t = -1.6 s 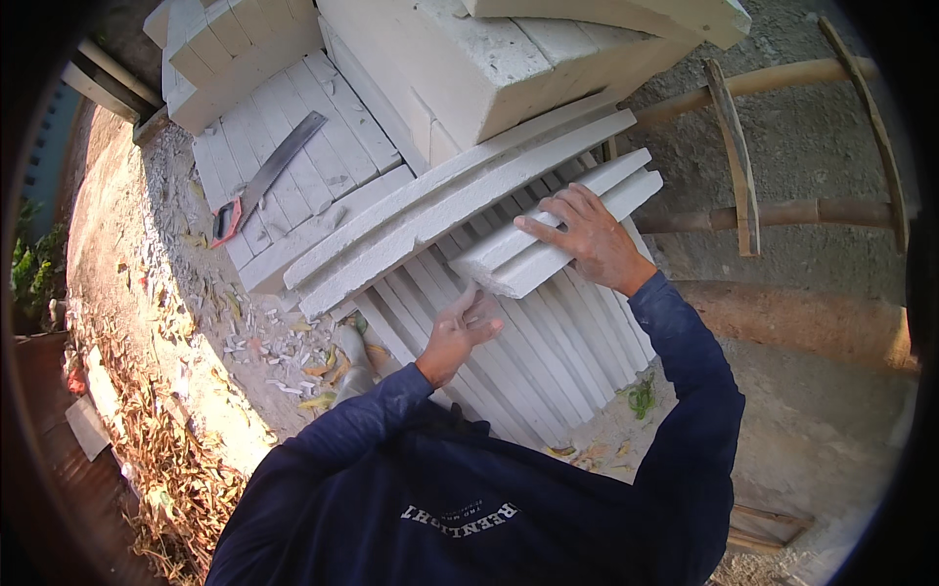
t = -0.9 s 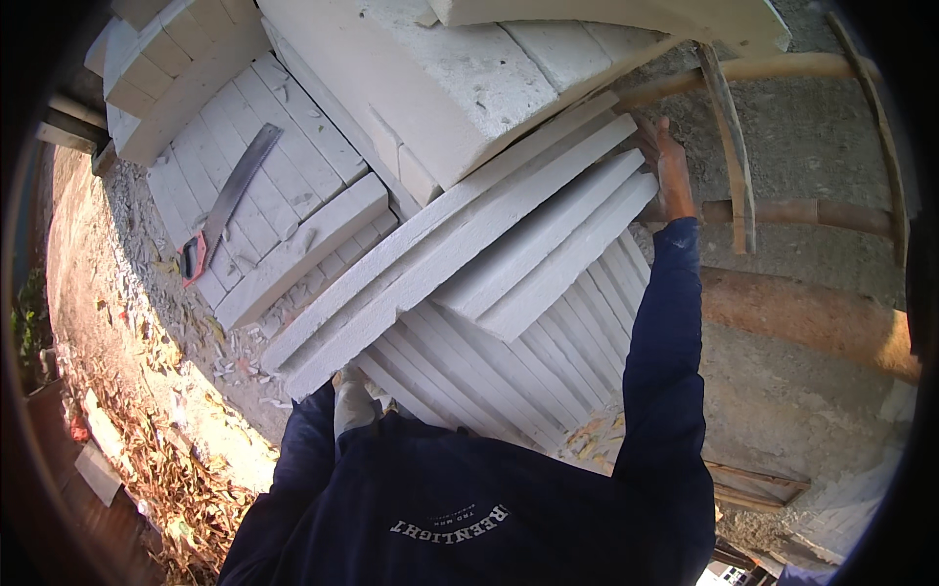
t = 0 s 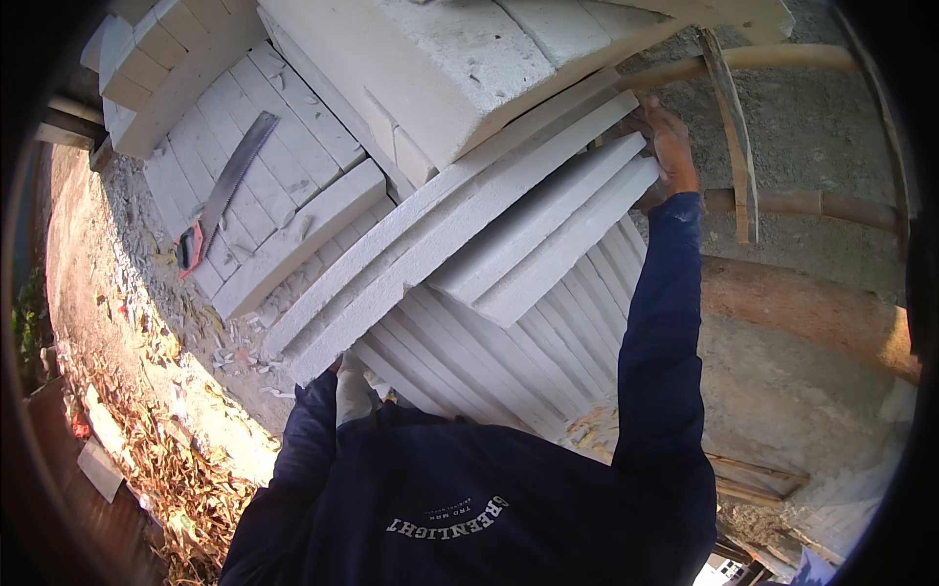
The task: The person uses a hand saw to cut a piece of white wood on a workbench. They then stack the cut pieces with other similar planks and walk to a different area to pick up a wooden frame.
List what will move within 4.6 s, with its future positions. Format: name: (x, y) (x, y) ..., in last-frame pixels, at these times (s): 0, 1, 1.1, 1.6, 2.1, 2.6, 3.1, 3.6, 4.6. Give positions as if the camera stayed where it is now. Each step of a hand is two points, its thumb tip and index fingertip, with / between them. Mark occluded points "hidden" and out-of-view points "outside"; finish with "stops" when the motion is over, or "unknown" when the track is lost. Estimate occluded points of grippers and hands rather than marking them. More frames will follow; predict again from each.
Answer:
pair of short white blocks: (552, 230) (569, 223) (568, 216) (571, 202) (557, 200) (557, 200) (557, 200) (557, 200) hidden
left hand: (295, 333)/(307, 324) (520, 316)/(468, 272) (520, 310)/(473, 269) (510, 284)/(475, 254) (430, 378)/(429, 348) (275, 438)/(280, 441) (246, 381)/(233, 377) (257, 383)/(256, 375) (453, 510)/(457, 507)
right hand: (652, 104)/(639, 105) (671, 149)/(652, 142) (670, 143)/(651, 136) (666, 132)/(646, 122) (663, 194)/(635, 182) (598, 270)/(590, 258) (476, 470)/(467, 469) (354, 501)/(353, 500) (354, 543)/(350, 537)

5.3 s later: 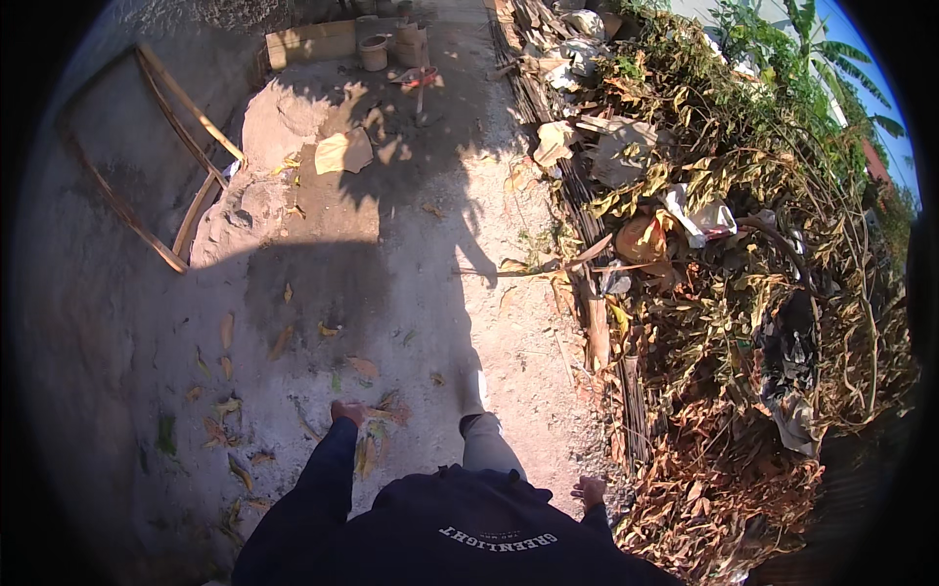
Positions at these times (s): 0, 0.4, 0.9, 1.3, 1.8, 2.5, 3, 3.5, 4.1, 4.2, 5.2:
left hand: (360, 405)/(359, 405) (381, 437)/(378, 439) (396, 278)/(386, 276) (395, 183)/(388, 181) (435, 160)/(430, 165) (457, 74)/(456, 75) (449, 74)/(447, 78) (448, 48)/(444, 52) (445, 27)/(443, 30) (442, 31)/(440, 34) (431, 8)/(430, 10)
right hand: (583, 473)/(577, 476) (569, 343)/(568, 348) (536, 249)/(538, 252) (552, 238)/(554, 241) (537, 115)/(537, 118) (522, 99)/(521, 102) (511, 44)/(511, 47) (497, 49)/(499, 53) (491, 26)/(492, 30) (484, 15)/(484, 17) (467, 11)/(467, 14)

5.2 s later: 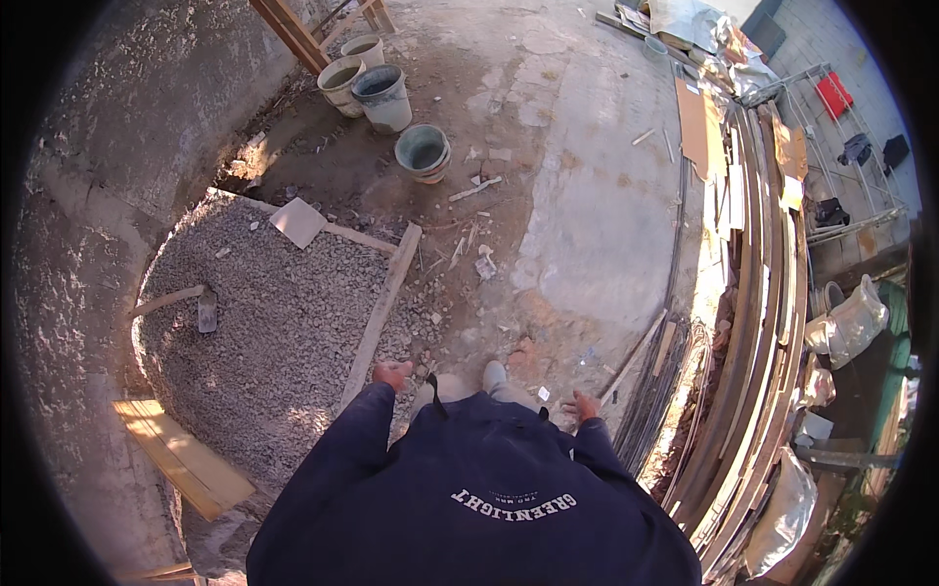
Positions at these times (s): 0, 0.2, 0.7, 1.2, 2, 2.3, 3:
left hand: (409, 362)/(405, 369) (410, 369)/(401, 379) (426, 187)/(425, 199) (444, 121)/(439, 120) (405, 61)/(406, 67) (363, 18)/(367, 21) (286, 12)/(286, 16)
right hand: (566, 387)/(565, 391) (597, 293)/(596, 298) (582, 252)/(588, 265) (567, 125)/(572, 135) (499, 25)/(503, 35) (479, 19)/(486, 27) outside

